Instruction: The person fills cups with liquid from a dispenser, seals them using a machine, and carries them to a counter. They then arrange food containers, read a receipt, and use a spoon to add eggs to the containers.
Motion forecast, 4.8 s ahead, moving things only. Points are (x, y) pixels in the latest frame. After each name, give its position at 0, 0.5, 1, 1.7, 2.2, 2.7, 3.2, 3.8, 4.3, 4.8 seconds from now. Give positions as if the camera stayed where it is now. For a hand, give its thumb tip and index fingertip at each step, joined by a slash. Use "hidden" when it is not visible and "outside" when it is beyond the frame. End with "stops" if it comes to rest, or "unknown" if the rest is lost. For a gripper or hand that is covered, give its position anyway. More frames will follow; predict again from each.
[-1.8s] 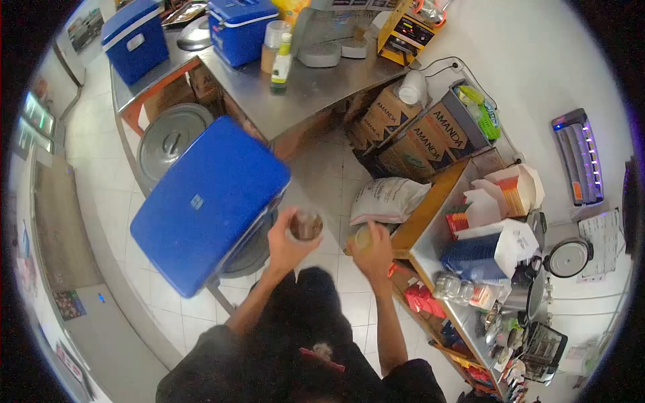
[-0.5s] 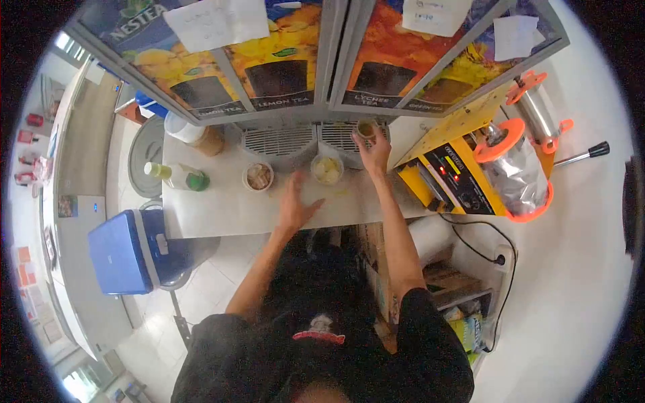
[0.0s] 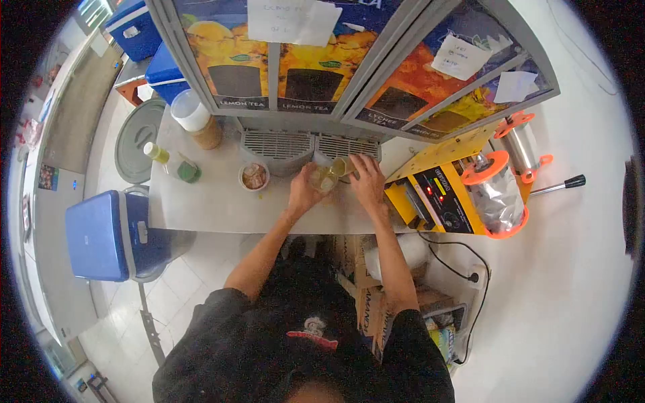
plastic cup of yellow iced drink: (321, 180) (323, 179) (316, 181) (314, 181) (365, 206) (427, 220) (408, 214) (383, 196) (388, 197) (392, 198)
small clear measuring cup: (341, 167) (363, 150) (362, 139) stops
metal sliding cup tray of the sealer: (409, 205) (409, 205) (409, 205) (412, 199) (400, 221) (387, 207) (388, 221) (394, 197) (414, 192) (416, 200)
sealing film roll with orange discs: (497, 195) (497, 195) (497, 195) (497, 195) (497, 195) (497, 195) (497, 195) (497, 195) (554, 212) (527, 190)
left hand: (331, 189)/(315, 163) (331, 189)/(315, 163) (324, 190)/(312, 167) (325, 192)/(310, 166) (374, 223)/(368, 188) (422, 227)/(426, 200) (368, 243)/(366, 232) (384, 213)/(382, 210) (405, 194)/(404, 194) (387, 236)/(387, 227)
right hand: (352, 174)/(352, 155) (351, 155)/(364, 146) (348, 141)/(361, 135) (413, 203)/(413, 201) (374, 242)/(375, 236) (411, 222)/(451, 210) (395, 219)/(421, 212) (429, 225)/(449, 218) (557, 202)/(563, 192) (513, 185)/(526, 184)

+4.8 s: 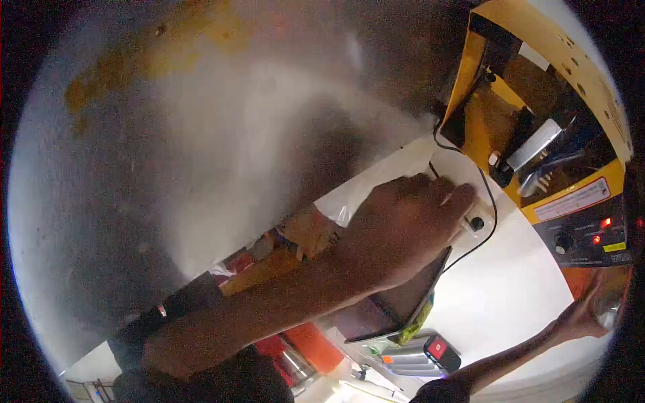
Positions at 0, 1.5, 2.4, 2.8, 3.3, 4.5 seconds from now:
sealing film roll with orange discs: (605, 299) (606, 289) (609, 275) (603, 282) (604, 274) (606, 271)
left hand: (450, 222)/(458, 193) (542, 309)/(559, 292) (575, 321)/(615, 290) (586, 331)/(606, 295) (586, 324)/(607, 286) (584, 324)/(597, 299)

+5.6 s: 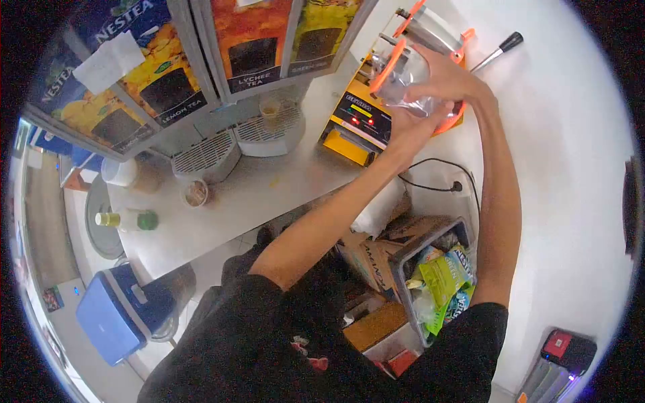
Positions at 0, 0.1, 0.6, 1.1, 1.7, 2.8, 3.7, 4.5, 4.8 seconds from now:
sealing film roll with orange discs: (415, 86) (420, 88) (400, 82) (425, 80) (449, 81) (412, 106) (417, 87) (430, 84) (428, 81)
left hand: (450, 105)/(415, 86) (443, 115)/(399, 100) (421, 91)/(402, 82) (347, 165)/(349, 164) (345, 98)/(339, 89) (346, 145)/(348, 140) (393, 121)/(391, 102) (415, 85)/(431, 61) (416, 86)/(429, 62)
right hand: (411, 98)/(410, 49) (413, 91)/(414, 53) (406, 107)/(414, 50) (419, 103)/(429, 58) (434, 100)/(438, 65) (398, 107)/(398, 59) (422, 115)/(419, 69) (425, 43)/(435, 19) (429, 42)/(438, 25)

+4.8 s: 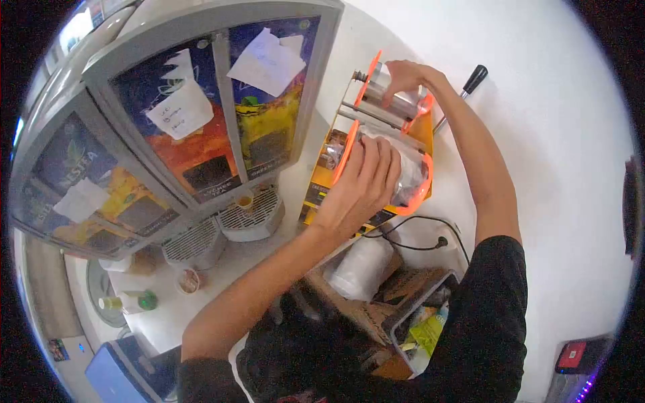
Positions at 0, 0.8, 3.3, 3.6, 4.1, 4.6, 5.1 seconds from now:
sealing film roll with orange discs: (386, 167) (394, 176) (385, 172) (386, 176) (389, 181) (389, 171) (384, 173)
metal lever with black grip: (476, 79) (476, 79) (453, 111) (451, 161) (424, 289) (433, 287) (476, 80)
left hand: (374, 175)/(384, 146) (369, 181)/(395, 142) (382, 182)/(429, 159) unknown
right hand: (390, 105)/(398, 80) (389, 108)/(390, 61) (463, 67)/(478, 75) unknown

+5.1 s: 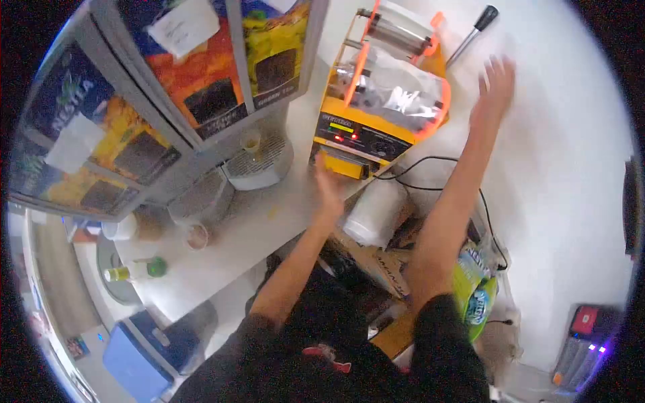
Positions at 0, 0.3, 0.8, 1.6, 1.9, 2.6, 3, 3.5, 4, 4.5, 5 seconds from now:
plastic cup of brown iced drink: (198, 237) (198, 237) (198, 237) (198, 237) (200, 237) (325, 189) (340, 171) (335, 167) (317, 163) hidden hidden
plastic cup of yellow iced drink: hidden hidden (337, 175) (246, 221) (227, 220) (247, 208) stops
metal sliding cup tray of the sealer: (345, 160) (343, 164) (333, 188) (333, 188) (333, 188) (333, 188) (333, 188) (327, 185) (330, 162) (340, 152) (340, 152)
sealing film roll with orange discs: (398, 93) (398, 93) (398, 93) (398, 93) (398, 93) (398, 93) (398, 93) (398, 93) (398, 93) (366, 100) (407, 89)
left hand: (337, 158)/(337, 148) (310, 171)/(338, 169) (300, 189)/(321, 181) (223, 263)/(206, 265) (210, 239)/(188, 236) (332, 204)/(317, 169) (322, 206)/(290, 191) (322, 209)/(326, 211) (328, 170)/(331, 173) (329, 163)/(326, 162) (395, 100)/(422, 75)
right hand: (500, 73)/(497, 64) (379, 210)/(374, 210) (334, 181)/(353, 161) (249, 234)/(248, 199) (233, 224)/(232, 193) (306, 212)/(322, 157) (333, 182)/(344, 146) (330, 180)/(349, 156) (393, 74)/(408, 51) (344, 119)/(349, 90) (409, 80)/(384, 47)

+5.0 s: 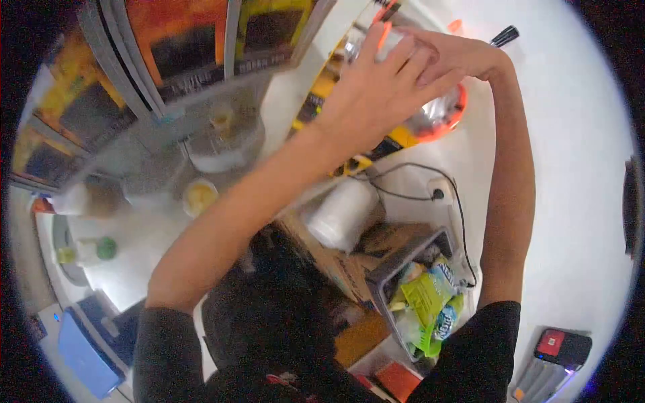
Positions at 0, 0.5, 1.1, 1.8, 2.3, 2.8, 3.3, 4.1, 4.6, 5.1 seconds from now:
metal sliding cup tray of the sealer: (318, 143) (318, 143) (318, 143) (318, 143) (318, 143) (318, 143) hidden hidden (321, 155) (305, 181)
sealing film roll with orange discs: (418, 86) (410, 87) (410, 93) (410, 90) (411, 85) (406, 88) (407, 93) (407, 85) stops
film take-up roller with orange ends: hidden (411, 29) (415, 24) (419, 28) (424, 24) stops
metal lever with black grip: (505, 36) (505, 36) (505, 36) (505, 36) (505, 36) (512, 46) (486, 206) (444, 227) (506, 37) (506, 37)
left hand: (407, 93)/(448, 72) (402, 82)/(432, 61) (393, 102)/(413, 70) (397, 102)/(437, 70) (407, 98)/(454, 74) (410, 112)/(421, 83) (407, 106)/(401, 89) (358, 127)/(342, 110) (280, 154)/(307, 153) (265, 177)/(286, 172)
right hand: (425, 75)/(402, 36) (401, 36)/(416, 4) (402, 32)/outside (402, 16)/outside (391, 18)/outside (516, 30)/(507, 35) (505, 202)/(483, 196) (473, 223)/(454, 213) (488, 158)/(483, 147) (327, 183)/(345, 170)

